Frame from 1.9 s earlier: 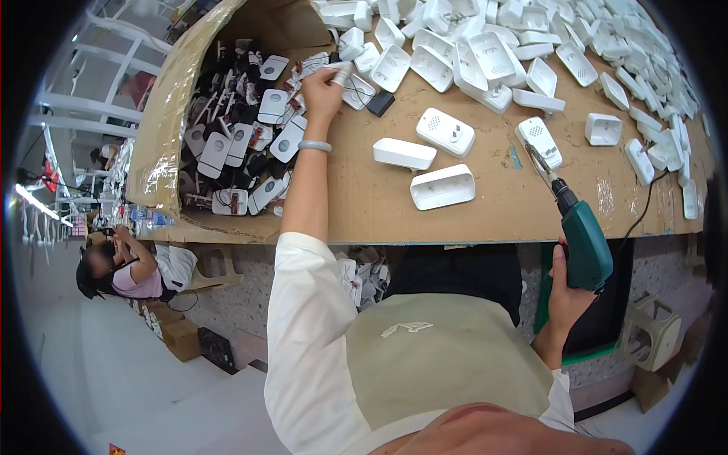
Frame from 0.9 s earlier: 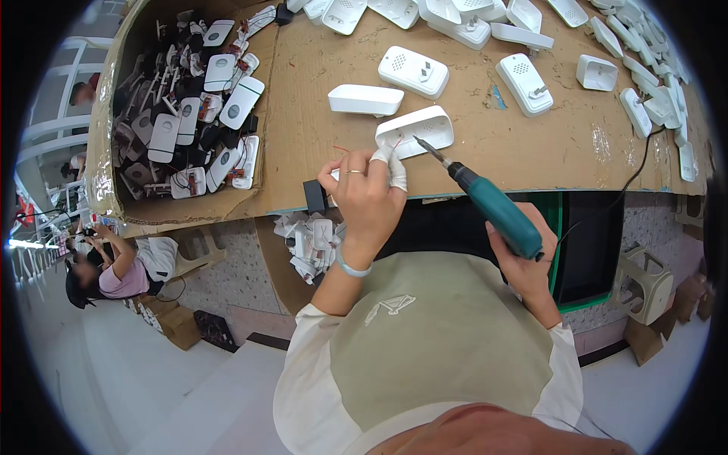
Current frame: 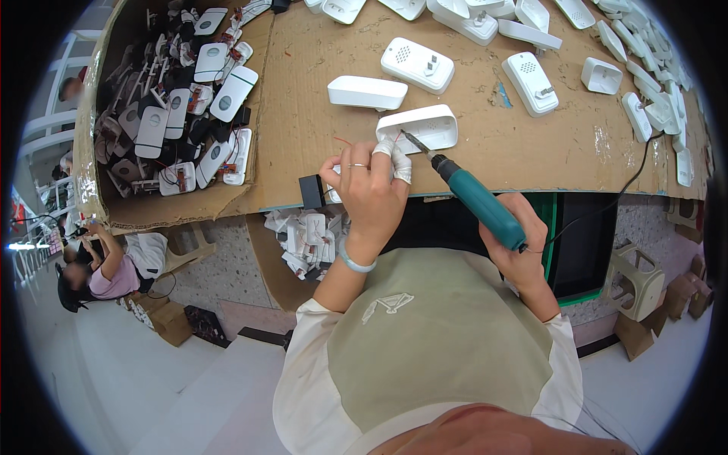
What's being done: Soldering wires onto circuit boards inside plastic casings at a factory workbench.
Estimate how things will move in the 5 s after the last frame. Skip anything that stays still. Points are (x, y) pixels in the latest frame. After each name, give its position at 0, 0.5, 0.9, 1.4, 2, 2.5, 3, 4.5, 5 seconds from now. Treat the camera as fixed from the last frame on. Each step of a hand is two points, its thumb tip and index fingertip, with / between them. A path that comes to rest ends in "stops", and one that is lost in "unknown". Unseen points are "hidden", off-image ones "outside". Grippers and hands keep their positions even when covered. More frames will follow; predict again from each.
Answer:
green soldering gun: (478, 201) (479, 203) (477, 201) (477, 201) (477, 201) (489, 204) (525, 214) (489, 195) (486, 194)
right hand: (485, 222)/(490, 205) (489, 220)/(493, 206) (487, 225)/(491, 201) (490, 221)/(492, 207) (490, 224)/(493, 207) (490, 225)/(495, 205) (509, 225)/(517, 215) (485, 213)/(494, 199) (484, 213)/(492, 198)

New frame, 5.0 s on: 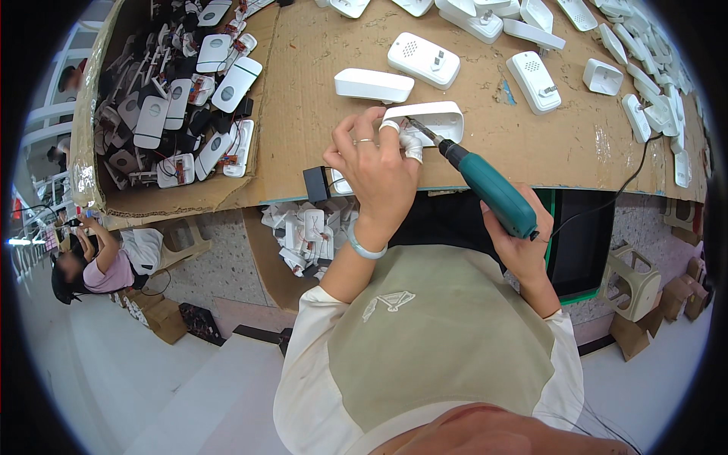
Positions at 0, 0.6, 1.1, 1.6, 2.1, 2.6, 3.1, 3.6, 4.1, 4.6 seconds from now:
green soldering gun: (490, 189) (490, 190) (491, 191) (545, 208) (571, 205) (572, 195) (579, 197) (581, 194) (573, 190) (569, 193)
white plastic casing: (424, 123) (424, 124) (424, 125) (425, 124) (395, 161) (300, 232) hidden hidden hidden hidden
white cover with circuit board and wires: (344, 182) (343, 181) (343, 182) (343, 180) (379, 209) (305, 253) hidden hidden hidden hidden
white plastic casing: (374, 85) (374, 85) (374, 85) (374, 85) (374, 85) (374, 85) (382, 85) (429, 112) stops
white cover with circuit board and wires: (238, 148) (238, 148) (238, 148) (238, 148) (238, 148) (238, 148) (238, 148) (238, 148) (332, 128) (345, 132)
left hand: (403, 140)/(393, 133) (401, 140)/(393, 131) (401, 139)/(393, 132) (403, 136)/(392, 130) (371, 180)/(365, 178) (289, 249)/(288, 249) (369, 102)/(369, 92) (331, 120)/(304, 115) (353, 137)/(329, 134) (341, 131)/(320, 118)

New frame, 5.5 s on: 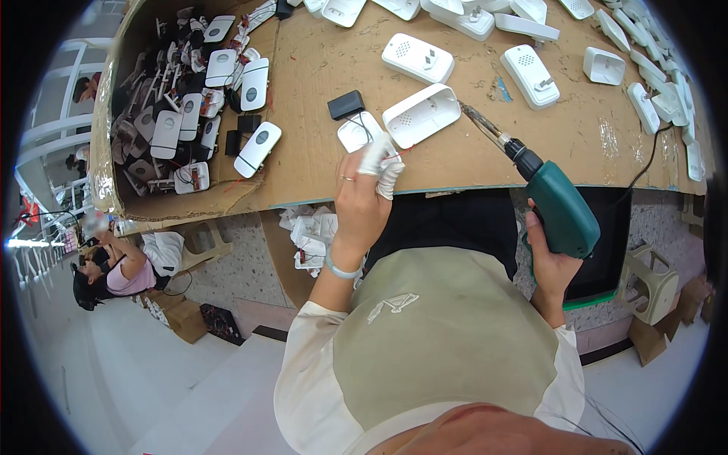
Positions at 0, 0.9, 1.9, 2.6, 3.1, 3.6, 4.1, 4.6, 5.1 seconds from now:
green soldering gun: (555, 200) (515, 179) (506, 179) (534, 188) (542, 198) (546, 202) (536, 192) (513, 178) (507, 176)
white plastic casing: (421, 115) (431, 105) (432, 104) (430, 103) (426, 104) (425, 106) (423, 103) (427, 101) (431, 101)
white cover with circuit board and wires: (363, 138) hidden hidden hidden hidden (413, 153) (428, 152) hidden hidden
left hand: (389, 160)/(374, 135) (426, 126)/(421, 126) (424, 126)/(421, 120) (425, 123)/(420, 121) (425, 131)/(424, 112) (424, 149)/(346, 118) (429, 121)/(422, 111) (424, 126)/(417, 118) (423, 129)/(418, 117)
right hand: (531, 215)/(544, 193) (509, 194)/(521, 182) (508, 199)/(517, 186) (518, 201)/(527, 191) (523, 209)/(534, 200) (525, 211)/(535, 201) (519, 204)/(530, 195) (507, 194)/(519, 184) (506, 196)/(517, 184)

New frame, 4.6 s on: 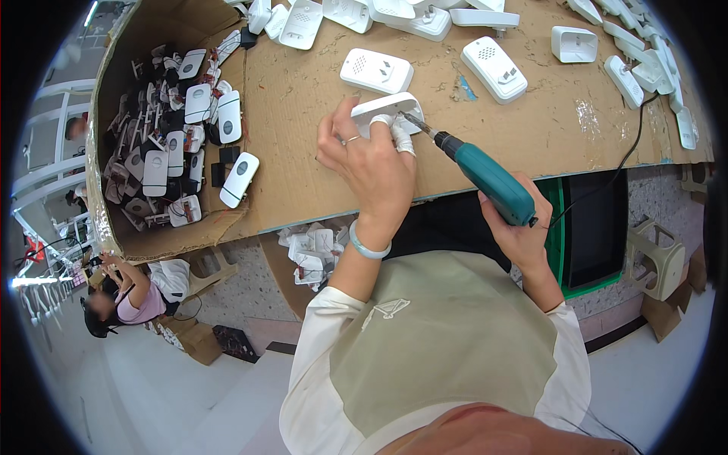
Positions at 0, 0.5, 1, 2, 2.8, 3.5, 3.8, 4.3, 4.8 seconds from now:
green soldering gun: (488, 177) (482, 177) (489, 179) (521, 198) (522, 199) (483, 176) (482, 176) (479, 179) (501, 186)
left hand: (391, 138)/(383, 132) (391, 140)/(384, 130) (394, 136)/(385, 130) (394, 136)/(384, 121) (400, 138)/(393, 126) (393, 132)/(386, 121) stops
right hand: (484, 195)/(495, 183) (484, 196)/(492, 183) (487, 198)/(496, 185) (503, 212)/(513, 201) (502, 213)/(512, 202) (482, 195)/(492, 182) (482, 196)/(491, 182) (484, 199)/(492, 184) (494, 203)/(502, 190)

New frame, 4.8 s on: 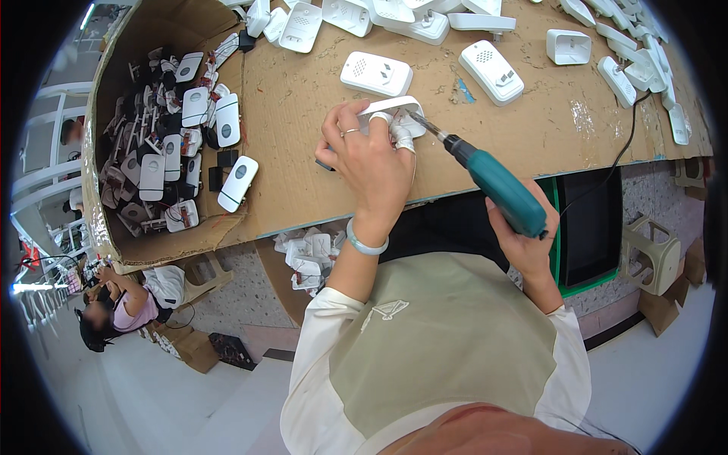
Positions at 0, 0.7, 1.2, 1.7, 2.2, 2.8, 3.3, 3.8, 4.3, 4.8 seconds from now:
green soldering gun: (498, 187) (460, 178) (477, 184) (556, 184) (587, 189) (578, 165) (562, 171) (559, 190) (524, 205) (507, 196)
white plastic casing: (394, 116) (334, 147) (250, 269) (297, 254) hidden hidden hidden hidden hidden hidden
white cover with circuit board and wires: hidden (360, 180) (285, 280) hidden hidden hidden hidden hidden hidden hidden
white plastic casing: (377, 74) (377, 74) (377, 74) (377, 74) (396, 88) (416, 135) (416, 135) (416, 135) (412, 132) (415, 129)
white cover with circuit board and wires: (238, 183) (238, 183) (238, 183) (238, 183) (238, 183) (238, 183) (291, 159) (307, 159) (335, 181) (367, 207)
left hand: (393, 132)/(385, 121) (353, 134)/(335, 123) (255, 274)/(262, 239) (303, 265)/(297, 269) (404, 105)/(385, 67) (313, 128)/(274, 128) (278, 153)/(266, 145) (326, 198)/(332, 180) (416, 161)/(410, 152) (415, 150)/(408, 151)
right hand: (492, 203)/(499, 190) (459, 215)/(484, 185) (478, 221)/(505, 192) (520, 200)/(532, 182) (553, 195)/(561, 180) (546, 177)/(553, 161) (527, 184)/(538, 165) (522, 205)/(536, 183) (509, 220)/(518, 210) (501, 212)/(509, 198)

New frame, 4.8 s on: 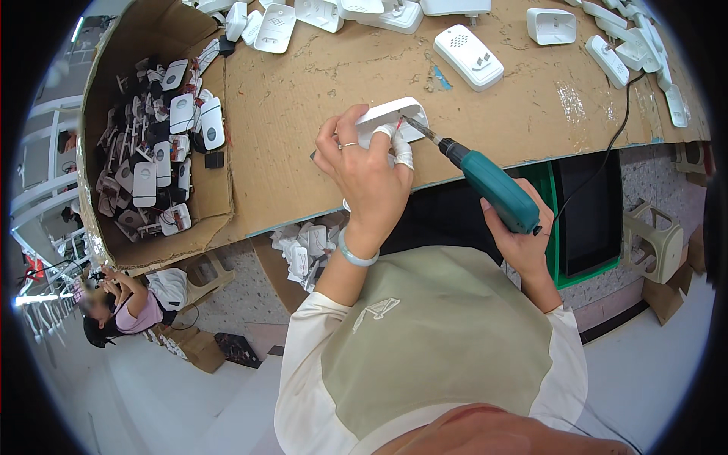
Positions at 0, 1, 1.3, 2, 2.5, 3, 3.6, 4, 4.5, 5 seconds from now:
green soldering gun: (493, 185) (488, 188) (486, 190) (494, 185) (501, 181) (491, 179) (488, 180) (488, 180) (512, 185) (540, 187)
white cover with circuit board and wires: (347, 201) (347, 202) (346, 202) (346, 203) (347, 203) (348, 201) (349, 200) (350, 200) (349, 200) (397, 173)
left hand: (394, 142)/(387, 143) (396, 144)/(387, 141) (395, 146)/(386, 143) (394, 145)/(385, 145) (394, 139)/(387, 134) (394, 139)/(391, 128) (394, 140)/(391, 131) (396, 136)/(390, 127) (395, 133)/(388, 124) (387, 132)/(374, 126)

